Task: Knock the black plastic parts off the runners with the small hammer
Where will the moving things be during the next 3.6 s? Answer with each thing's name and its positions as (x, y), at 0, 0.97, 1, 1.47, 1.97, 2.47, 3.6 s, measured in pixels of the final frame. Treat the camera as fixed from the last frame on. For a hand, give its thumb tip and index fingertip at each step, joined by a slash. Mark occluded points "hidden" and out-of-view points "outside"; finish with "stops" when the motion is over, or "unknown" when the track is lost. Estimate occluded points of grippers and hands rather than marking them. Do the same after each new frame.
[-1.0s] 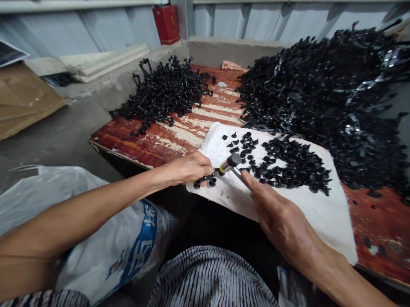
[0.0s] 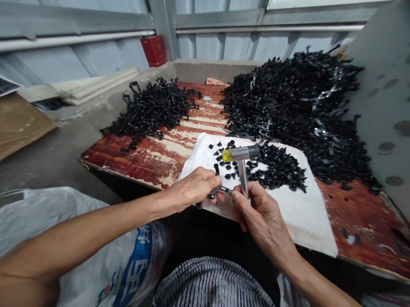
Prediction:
small hammer with yellow tip: (245, 188) (273, 192) (273, 192) (273, 191) (277, 186) (282, 179) (305, 192)
black branched plastic runner: (220, 188) (214, 182) (215, 182) (215, 182) (210, 173) (210, 171) hidden
left hand: (223, 178)/(218, 190) (228, 180)/(214, 186) (228, 181)/(214, 186) (228, 182)/(215, 186) (225, 180)/(210, 177) (222, 180)/(209, 176) (167, 87)/(169, 88)
right hand: (233, 188)/(237, 198) (264, 193)/(261, 199) stops

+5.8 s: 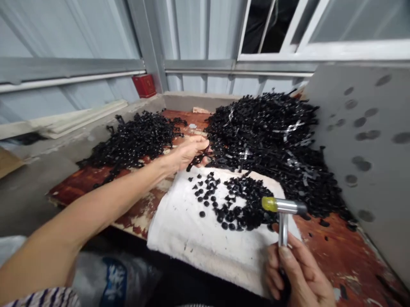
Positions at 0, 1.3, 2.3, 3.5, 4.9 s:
small hammer with yellow tip: (283, 240) (282, 249) (245, 240) (215, 226) hidden
black branched plastic runner: (200, 156) (181, 217) (181, 220) (182, 222) (191, 209)
left hand: (210, 142)/(207, 146) (196, 211)/(189, 210) (196, 212)/(189, 213) (195, 214)/(190, 215) (192, 205)/(192, 214)
right hand: (278, 241)/(274, 233) (275, 243)/(272, 232) (245, 254)/(241, 222) (239, 254)/(216, 217) unknown

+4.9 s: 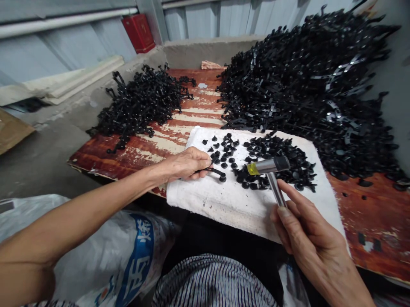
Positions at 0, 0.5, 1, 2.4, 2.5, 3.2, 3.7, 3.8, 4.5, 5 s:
small hammer with yellow tip: hidden (279, 198) (274, 197) (243, 155) (230, 162) (264, 170) (257, 181) (251, 184) (291, 193) (290, 193)
black branched plastic runner: (208, 169) (208, 169) (206, 167) (204, 169) (204, 168) (229, 173) (220, 184) (216, 184) (210, 178) (210, 177)
left hand: (209, 165)/(209, 173) (210, 166)/(209, 173) (209, 167)/(199, 173) (207, 168)/(197, 171) (208, 168)/(197, 172) (207, 163)/(202, 166) (232, 174)/(222, 179) (229, 167)/(220, 179) (223, 166)/(216, 179) (224, 165)/(217, 179)

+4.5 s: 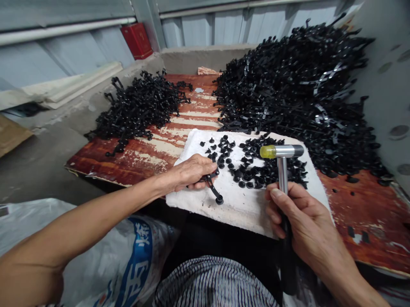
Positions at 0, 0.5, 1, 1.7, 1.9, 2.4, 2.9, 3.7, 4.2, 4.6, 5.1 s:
small hammer with yellow tip: (283, 189) (283, 189) (283, 190) (283, 189) (283, 189) (282, 189) (259, 172) (263, 154) (245, 166) (238, 176) (256, 167)
black branched plastic runner: (208, 178) (208, 177) (209, 177) (208, 177) (208, 177) (208, 179) (207, 176) (206, 175) (206, 176) (220, 200) (219, 175)
left hand: (220, 166)/(214, 179) (221, 165)/(215, 179) (218, 164)/(215, 178) (219, 165)/(215, 178) (218, 165)/(215, 178) (221, 166)/(214, 179) (218, 167)/(210, 176) (216, 166)/(211, 175) (216, 167)/(211, 177) (231, 198)/(215, 204) (219, 172)/(208, 174)
right hand: (272, 187)/(270, 193) (270, 188)/(270, 193) (270, 188)/(268, 193) (270, 189)/(268, 192) (271, 189)/(269, 192) (270, 189)/(267, 193) (266, 187)/(252, 158) (268, 180)/(250, 143) (256, 181)/(239, 157) (227, 185)/(238, 190) (239, 167)/(246, 173)

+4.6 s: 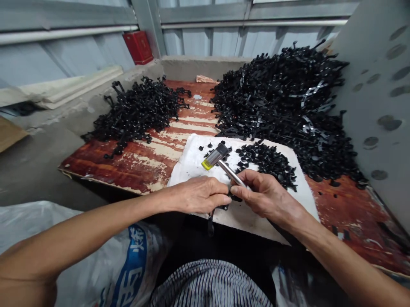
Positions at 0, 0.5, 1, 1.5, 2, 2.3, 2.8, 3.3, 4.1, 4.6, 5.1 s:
small hammer with yellow tip: (236, 179) (253, 171) (236, 168) (259, 182) (268, 186) (268, 185) (268, 186) (268, 186) (267, 185) (255, 178) (259, 161)
black branched plastic runner: (219, 201) (218, 178) (198, 171) (201, 168) (205, 167) stops
left hand: (229, 200)/(214, 205) (219, 175)/(208, 177) (201, 166)/(199, 167) (209, 167)/(202, 163) (213, 166)/(205, 163) (212, 166)/(205, 163) (212, 166)/(206, 162) (212, 166)/(207, 162) (212, 165)/(207, 161) stops
right hand: (226, 187)/(236, 192) (237, 170)/(243, 176) (240, 177)/(231, 164) (260, 190)/(253, 178) (271, 191)/(262, 181) (271, 191)/(263, 181) (270, 191)/(261, 181) (270, 192)/(262, 180) (270, 192)/(261, 181) (261, 188)/(249, 168) (262, 181)/(249, 155)

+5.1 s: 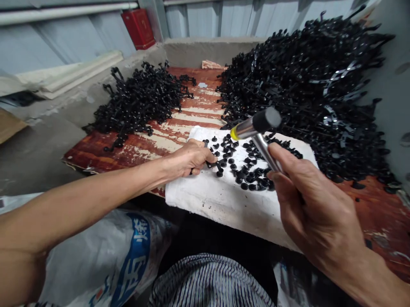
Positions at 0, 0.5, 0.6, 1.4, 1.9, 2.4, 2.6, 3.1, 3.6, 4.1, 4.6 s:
small hammer with yellow tip: (270, 159) (246, 167) (248, 166) (270, 163) (263, 165) (295, 173) (297, 170) (302, 170) (306, 172) (316, 174) (269, 168)
black branched plastic runner: hidden hidden hidden hidden hidden hidden hidden hidden (239, 124) (240, 119) (233, 190)
right hand: (272, 182)/(258, 151) (265, 184)/(245, 157) (263, 185)/(243, 160) (271, 184)/(254, 154) (266, 188)/(247, 158) (303, 169)/(291, 159) (300, 167)/(291, 161) (306, 167)/(294, 160) (311, 169)/(301, 160) (305, 172)/(291, 169) (254, 167)/(256, 181)

